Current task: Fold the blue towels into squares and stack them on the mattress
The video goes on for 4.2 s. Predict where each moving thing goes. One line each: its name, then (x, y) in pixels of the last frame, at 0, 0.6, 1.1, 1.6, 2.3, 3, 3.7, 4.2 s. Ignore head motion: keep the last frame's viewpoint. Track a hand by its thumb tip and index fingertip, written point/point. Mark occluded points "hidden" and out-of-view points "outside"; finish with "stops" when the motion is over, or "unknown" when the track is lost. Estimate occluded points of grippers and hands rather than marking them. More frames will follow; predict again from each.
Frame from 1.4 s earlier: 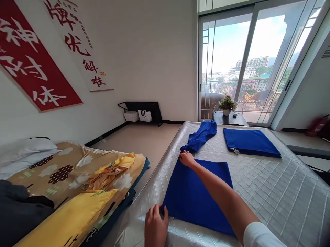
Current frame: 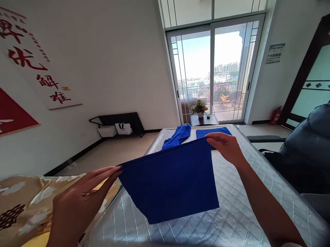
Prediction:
blue towel: (175, 180) (191, 172) (221, 178) (197, 186) (195, 185) (195, 200) (197, 173) (196, 181)
left hand: (117, 176)/(121, 169) (146, 179)/(141, 175) (190, 191)/(187, 189) (170, 209)/(170, 211) (164, 210)/(165, 208) (156, 157)/(156, 156) (171, 188)/(169, 190) (166, 203)/(167, 204)
right hand: (207, 141)/(205, 137) (241, 140)/(240, 135) (206, 133)/(204, 132) (219, 194)/(217, 196) (237, 214)/(230, 211) (235, 157)/(233, 153) (231, 191)/(227, 191) (235, 209)/(228, 207)

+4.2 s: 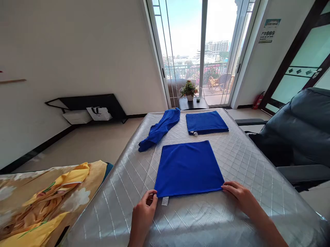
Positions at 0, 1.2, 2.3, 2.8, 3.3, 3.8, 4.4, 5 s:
blue towel: (188, 167) (187, 174) stops
left hand: (156, 194)/(157, 194) (173, 199)/(168, 184) (170, 172)/(165, 163) (200, 156)/(198, 148) (170, 157)/(166, 150) (202, 152)/(199, 146) (171, 156)/(166, 149) (186, 157)/(182, 149)

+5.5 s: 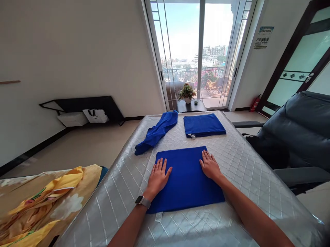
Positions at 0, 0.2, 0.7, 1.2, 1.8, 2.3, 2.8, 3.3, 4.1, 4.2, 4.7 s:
blue towel: (185, 178) (185, 178) (185, 178) (185, 178) (185, 178) (183, 179) (182, 177) (181, 184) (192, 228) (189, 210) (188, 180)
left hand: (175, 169)/(170, 159) (164, 170)/(157, 161) (163, 170)/(157, 162) (188, 155)/(185, 149) (163, 157)/(161, 151) (157, 155)/(158, 153) (156, 150)/(155, 149) (137, 157)/(136, 151) (137, 166)/(134, 158) (151, 160)/(149, 156) (161, 154)/(162, 152)
right hand: (199, 160)/(202, 152) (200, 161)/(202, 152) (198, 154)/(200, 147) (199, 154)/(201, 147) (200, 152)/(201, 146) (204, 147)/(203, 146) (207, 142)/(205, 143) (227, 143)/(221, 144) (240, 155)/(235, 153) (224, 151)/(220, 150) (208, 147)/(204, 147)

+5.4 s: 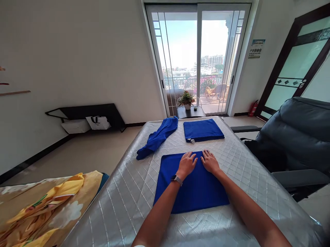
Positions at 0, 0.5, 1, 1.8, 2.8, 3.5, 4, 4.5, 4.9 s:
blue towel: (190, 181) (190, 181) (190, 181) (190, 181) (188, 182) (193, 173) (208, 173) (200, 104) (202, 126)
left hand: (195, 158)/(194, 154) (169, 162)/(165, 156) (194, 170)/(190, 161) (199, 186)/(196, 173) (167, 217)/(166, 213) (153, 205)/(158, 198) (172, 141)/(171, 141) (182, 103)/(180, 103) (188, 137)/(189, 137)
right hand: (202, 157)/(202, 151) (202, 157)/(203, 151) (203, 166)/(206, 158) (208, 186)/(211, 173) (225, 204)/(220, 204) (235, 184)/(227, 178) (234, 132)/(231, 131) (224, 101)/(223, 100) (221, 132)/(219, 131)

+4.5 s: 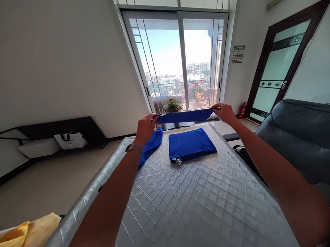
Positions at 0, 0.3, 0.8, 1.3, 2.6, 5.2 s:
blue towel: (185, 117) (190, 141) stops
blue towel: (150, 145) (150, 145) (150, 145) (138, 158) (186, 209) (173, 217)
left hand: (159, 118)/(158, 117) (174, 157)/(175, 157) (173, 160)/(175, 153) (134, 167)/(133, 164) outside outside
right hand: (212, 110)/(212, 109) (213, 147)/(211, 146) (211, 150)/(209, 146) (206, 155)/(204, 148) outside/(213, 240) (276, 176)/(270, 164)

